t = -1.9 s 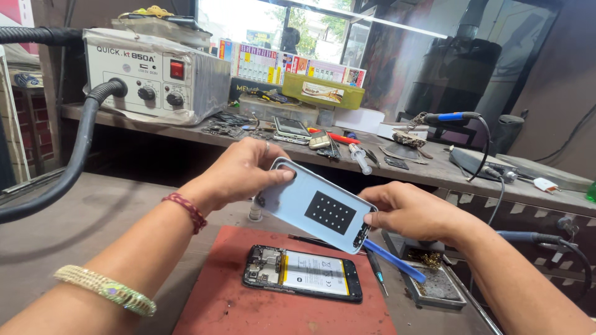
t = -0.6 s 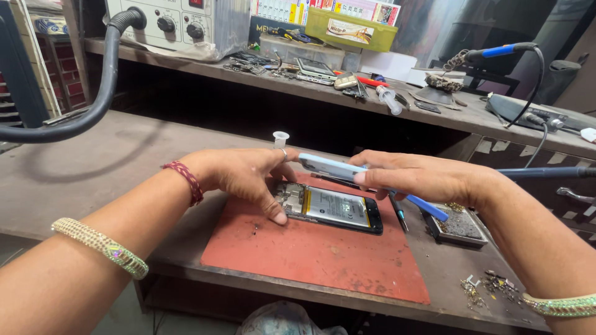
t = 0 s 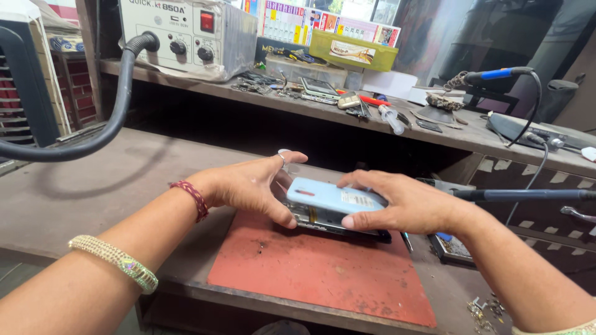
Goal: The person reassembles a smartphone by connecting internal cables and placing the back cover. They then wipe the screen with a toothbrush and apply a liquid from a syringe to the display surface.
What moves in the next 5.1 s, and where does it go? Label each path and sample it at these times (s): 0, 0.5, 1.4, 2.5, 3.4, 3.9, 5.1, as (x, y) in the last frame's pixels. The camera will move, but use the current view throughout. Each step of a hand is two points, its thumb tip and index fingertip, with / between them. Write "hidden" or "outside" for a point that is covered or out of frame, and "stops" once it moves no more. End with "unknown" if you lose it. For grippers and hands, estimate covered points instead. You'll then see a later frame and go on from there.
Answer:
light blue phone back cover: (335, 198) (333, 209) (334, 198) (339, 184) (337, 179) stops
black smartphone: (331, 221) (326, 220) (329, 206) (337, 205) (339, 203) (337, 203) (334, 205)
left hand: (288, 227)/(303, 159) (289, 218)/(305, 155) (296, 192)/(303, 177) (294, 194)/(301, 181) (293, 185)/(302, 176) (291, 186)/(303, 177) (289, 188)/(297, 175)
right hand: (348, 226)/(337, 186) (345, 235)/(333, 201) (338, 221)/(318, 193) (354, 217)/(346, 196) (359, 161)/(340, 185) (357, 192)/(347, 191) (352, 206)/(348, 193)

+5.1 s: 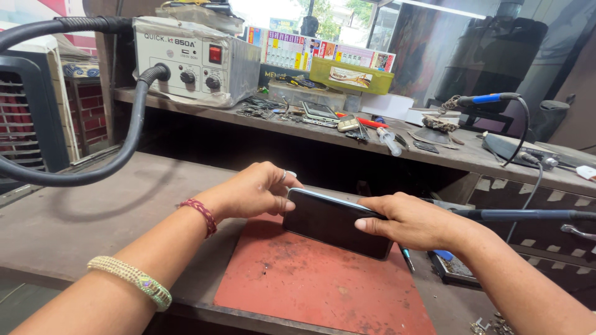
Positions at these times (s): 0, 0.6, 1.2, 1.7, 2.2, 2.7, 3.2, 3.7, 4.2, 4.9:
light blue phone back cover: (337, 201) (338, 201) (348, 200) (356, 204) (363, 206) (365, 204) (366, 196) hidden hidden hidden
black smartphone: (336, 223) (336, 225) (340, 225) (346, 228) (348, 231) (345, 231) (347, 224) (337, 222) stops
left hand: (293, 207)/(301, 194) (303, 205)/(314, 191) (337, 207)/(341, 196) (346, 215)/(353, 203) (352, 212)/(355, 202) (359, 211)/(360, 203) (361, 204)/(359, 199) (358, 214)/(353, 194) (356, 213)/(351, 192) (356, 213)/(356, 191)
right hand: (354, 224)/(350, 211) (357, 222)/(348, 214) (358, 217)/(355, 212) (370, 234)/(374, 230) (380, 222)/(363, 217) (376, 220)/(376, 225) (381, 231)/(377, 218) (384, 211)/(379, 209) (380, 217)/(373, 208) (380, 222)/(371, 208)

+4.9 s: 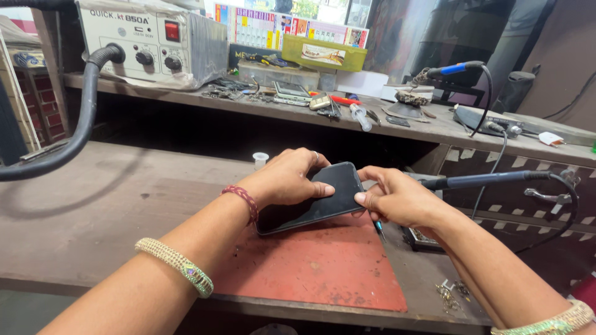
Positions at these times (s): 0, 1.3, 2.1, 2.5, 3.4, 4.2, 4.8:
black smartphone: (313, 203) (317, 218) (323, 212) (327, 206) (326, 206) (303, 200) (298, 203)
left hand: (330, 193)/(329, 170) (316, 204)/(316, 186) (288, 193)/(289, 184) (282, 202)/(289, 192) (288, 194)/(299, 173) (287, 190)/(286, 161) (282, 219)/(291, 200)
right hand: (354, 199)/(345, 187) (349, 200)/(349, 197) (324, 197)/(325, 193) (330, 192)/(329, 189) (328, 193)/(326, 186) (297, 233)/(305, 195) (304, 219)/(308, 205)

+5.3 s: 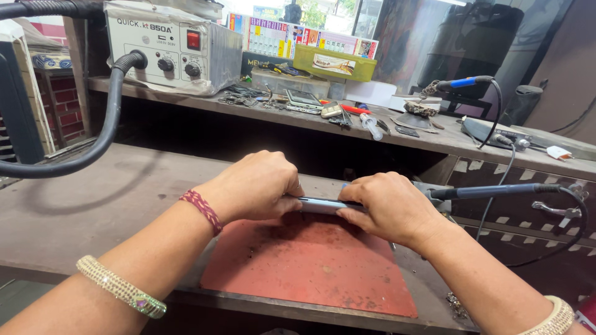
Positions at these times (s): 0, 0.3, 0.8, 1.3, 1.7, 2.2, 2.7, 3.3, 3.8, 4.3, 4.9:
light blue phone back cover: (322, 207) (324, 208) (324, 201) (333, 201) (333, 204) (336, 203) (338, 206) (344, 208) (344, 208) (343, 207) (332, 214)
black smartphone: (322, 200) (324, 200) (324, 192) (333, 193) hidden hidden hidden hidden hidden hidden hidden
left hand: (294, 206)/(297, 201) (303, 208)/(306, 198) (294, 200)/(298, 191) (322, 206)/(317, 196) (320, 203)/(316, 195) (330, 199)/(327, 195) (334, 205)/(336, 192) (336, 200)/(339, 194) (347, 203)/(343, 202) (346, 197)/(343, 197) (351, 192)/(344, 190)
right hand: (344, 215)/(343, 202) (343, 215)/(343, 202) (358, 209)/(355, 191) (353, 206)/(354, 191) (354, 205)/(353, 191) (354, 201)/(358, 192) (351, 204)/(361, 194) (359, 209)/(360, 197) (357, 208)/(355, 198) (356, 206)/(355, 192) (360, 198)/(356, 198)

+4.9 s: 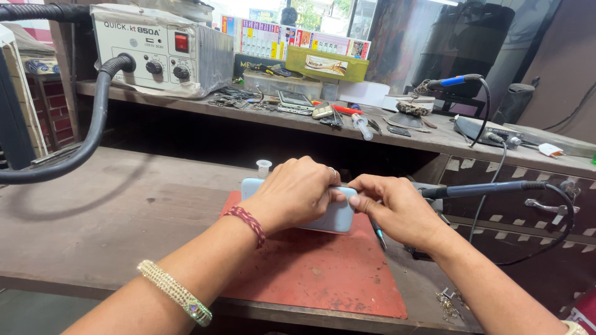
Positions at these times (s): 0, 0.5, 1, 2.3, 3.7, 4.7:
light blue phone back cover: (321, 215) (319, 213) (318, 214) (312, 212) (339, 204) hidden
black smartphone: hidden hidden hidden hidden (338, 195) (316, 205)
left hand: (340, 192)/(333, 191) (329, 199)/(327, 189) (315, 212)/(326, 194) (309, 199)/(311, 189) (314, 202)/(314, 200) (332, 181)/(327, 176)
right hand: (349, 198)/(346, 199) (354, 202)/(351, 204) (345, 206)/(342, 198) (338, 200)/(338, 193) (367, 188)/(361, 180) (363, 177)/(367, 159)

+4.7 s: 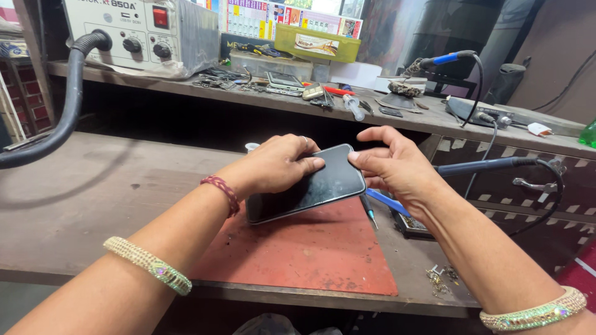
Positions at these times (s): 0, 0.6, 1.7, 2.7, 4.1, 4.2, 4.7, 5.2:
black smartphone: (307, 189) (308, 191) (313, 202) (299, 200) (308, 214) stops
left hand: (323, 163)/(319, 159) (320, 168)/(316, 159) (323, 191)/(321, 175) (268, 198)/(274, 172) (265, 206)/(268, 184) (265, 208)/(270, 189) (262, 226)/(268, 193) (263, 227)/(272, 192)
right hand: (356, 159)/(360, 140) (356, 185)/(350, 181) (342, 188)/(342, 180) (313, 191)/(307, 177) (304, 218)/(297, 188) (305, 218)/(297, 193) (300, 229)/(294, 195) (300, 232)/(295, 195)

